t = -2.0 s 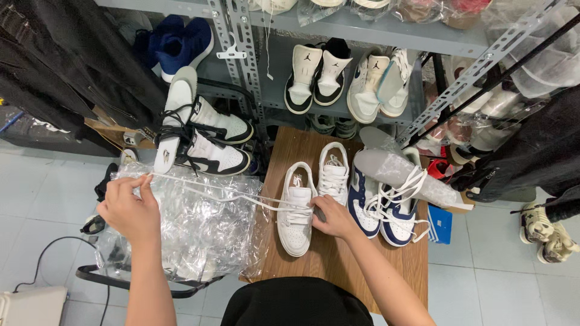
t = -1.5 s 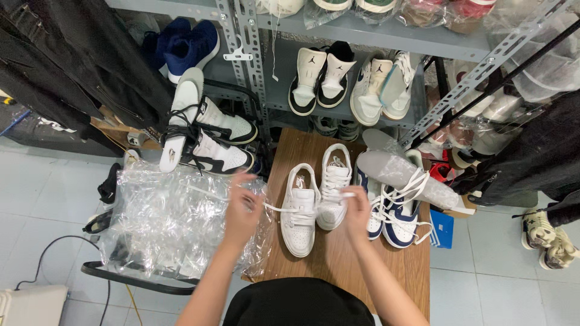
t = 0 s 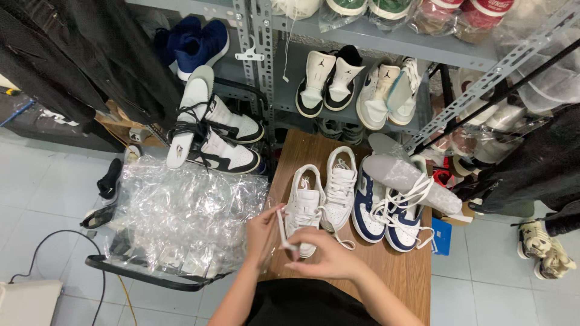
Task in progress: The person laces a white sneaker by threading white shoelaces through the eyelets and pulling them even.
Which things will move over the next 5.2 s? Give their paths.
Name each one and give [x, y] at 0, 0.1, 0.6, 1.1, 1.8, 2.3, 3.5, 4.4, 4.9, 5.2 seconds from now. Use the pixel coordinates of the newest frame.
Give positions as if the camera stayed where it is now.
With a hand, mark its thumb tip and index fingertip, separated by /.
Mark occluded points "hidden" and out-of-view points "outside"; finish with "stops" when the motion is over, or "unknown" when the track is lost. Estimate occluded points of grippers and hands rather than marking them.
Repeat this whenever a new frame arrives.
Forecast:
white shoelace: [299, 220] [298, 221] [300, 218] [300, 216] [304, 218] [317, 210] [314, 215] [316, 213] [318, 214] [322, 212]
left hand: [279, 215]/[283, 206] [285, 213]/[287, 207] [290, 206]/[290, 202] [291, 207]/[291, 204] [296, 206]/[297, 198] [299, 211]/[299, 198] [316, 194]/[307, 189] [314, 190]/[309, 190] stops
right hand: [292, 269]/[285, 251] [282, 277]/[274, 256] [271, 279]/[265, 259] [294, 241]/[291, 239] [310, 207]/[310, 204] [450, 199]/[450, 201] [303, 245]/[327, 216] [304, 244]/[313, 222] [330, 214]/[334, 221] [378, 217]/[379, 227]

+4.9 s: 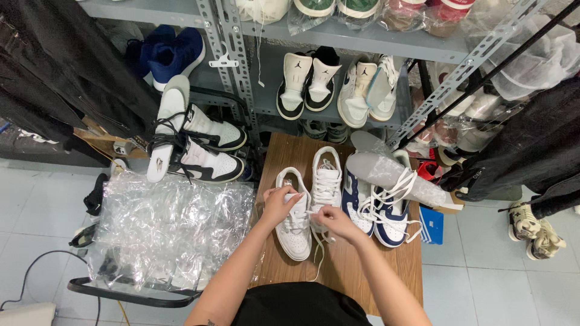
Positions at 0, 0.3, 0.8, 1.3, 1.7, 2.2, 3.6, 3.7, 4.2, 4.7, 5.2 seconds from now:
white shoelace: [304, 217] [306, 217] [298, 227] [287, 214] [284, 214] [312, 238] [308, 228] [307, 225] [303, 225] stops
left hand: [301, 197]/[296, 197] [300, 197]/[295, 196] [299, 212]/[297, 193] [243, 197]/[253, 186] [218, 202]/[233, 192] [307, 247]/[310, 249] [301, 222]/[301, 220] [295, 204]/[291, 192] [291, 219]/[296, 195] stops
right hand: [316, 217]/[320, 223] [360, 218]/[362, 228] [276, 213]/[275, 204] [303, 210]/[300, 203] [302, 221]/[305, 214] [344, 252]/[349, 250] [322, 239]/[317, 236] [324, 231]/[319, 227] [309, 215]/[310, 212] stops

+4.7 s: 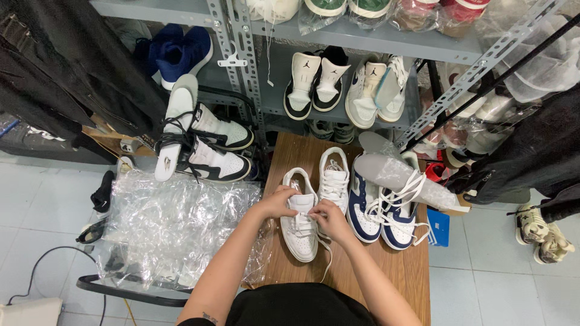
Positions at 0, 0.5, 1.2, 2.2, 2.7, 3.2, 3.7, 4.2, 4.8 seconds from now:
white sneaker: [299, 216] [298, 215] [299, 215] [296, 216] [295, 217] [296, 221] stops
white shoelace: [305, 225] [305, 223] [301, 220] [298, 212] [296, 202] [287, 227] [279, 213] [286, 217] [288, 218]
left hand: [296, 216]/[300, 196] [295, 215]/[301, 196] [298, 201]/[298, 195] [299, 199]/[299, 196] [294, 199]/[299, 195] [286, 209]/[291, 191] [275, 214]/[278, 215] [273, 209]/[278, 209] [280, 206]/[283, 206]
right hand: [311, 216]/[311, 214] [309, 216]/[312, 213] [308, 218]/[310, 216] [300, 218]/[300, 214] [300, 217]/[297, 210] [260, 194]/[257, 191] [270, 189]/[265, 172] [296, 207]/[299, 201] [297, 206]/[299, 202]

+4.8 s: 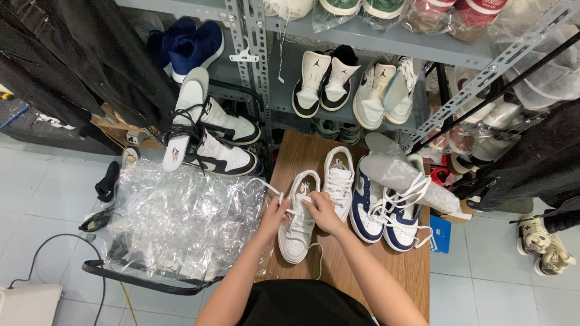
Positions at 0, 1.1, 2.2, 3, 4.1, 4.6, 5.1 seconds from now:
white shoelace: [294, 215] [296, 213] [286, 220] [282, 218] [293, 218] [300, 218] [301, 217]
left hand: [287, 202]/[289, 203] [300, 225]/[294, 226] [237, 247]/[242, 217] [185, 255]/[187, 253] [289, 222]/[288, 219] [295, 212]/[293, 212] [299, 212]/[298, 212]

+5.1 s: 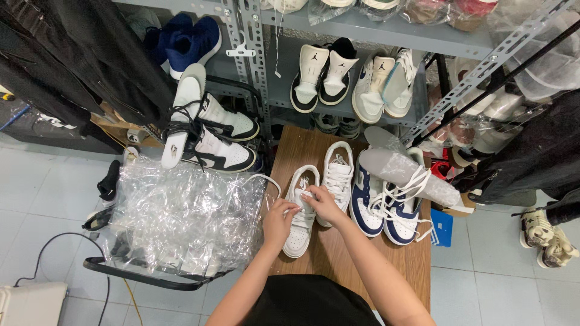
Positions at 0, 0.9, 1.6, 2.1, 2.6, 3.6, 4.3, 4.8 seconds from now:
white shoelace: [299, 213] [299, 215] [303, 215] [298, 214] [298, 213] [305, 214] [312, 212] [302, 213]
left hand: [297, 208]/[296, 208] [298, 211]/[296, 211] [300, 211]/[298, 211] [293, 210]/[291, 209] [299, 212]/[297, 212] [288, 207]/[286, 200] [279, 198]/[276, 197] [284, 190]/[281, 190]
right hand: [302, 197]/[304, 194] [301, 198]/[304, 192] [300, 197]/[304, 193] [301, 197]/[304, 194] [301, 197]/[304, 192] [338, 214]/[337, 217] [439, 222]/[432, 221] [320, 210]/[322, 212]

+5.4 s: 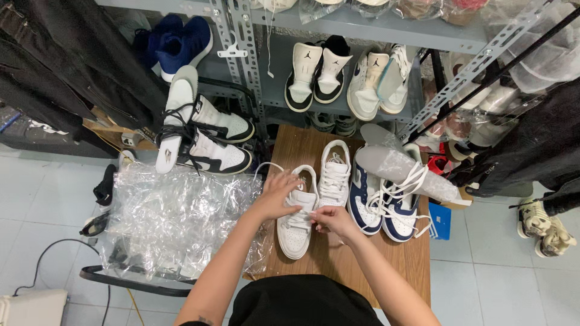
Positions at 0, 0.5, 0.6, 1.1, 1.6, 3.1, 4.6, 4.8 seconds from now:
white shoelace: [301, 216] [302, 214] [302, 215] [298, 218] [301, 215] [312, 208] [314, 219] [313, 219]
left hand: [300, 209]/[300, 182] [295, 207]/[297, 192] [296, 208]/[298, 190] [293, 211]/[295, 192] [307, 199]/[302, 196] [307, 198]/[311, 205] [310, 212]/[309, 210] [306, 211]/[307, 211]
right hand: [313, 215]/[312, 220] [317, 225]/[318, 222] [317, 218]/[318, 217] [309, 212]/[311, 214] [311, 214]/[316, 213] [349, 210]/[351, 207] [318, 209]/[322, 205] [318, 210]/[323, 203]

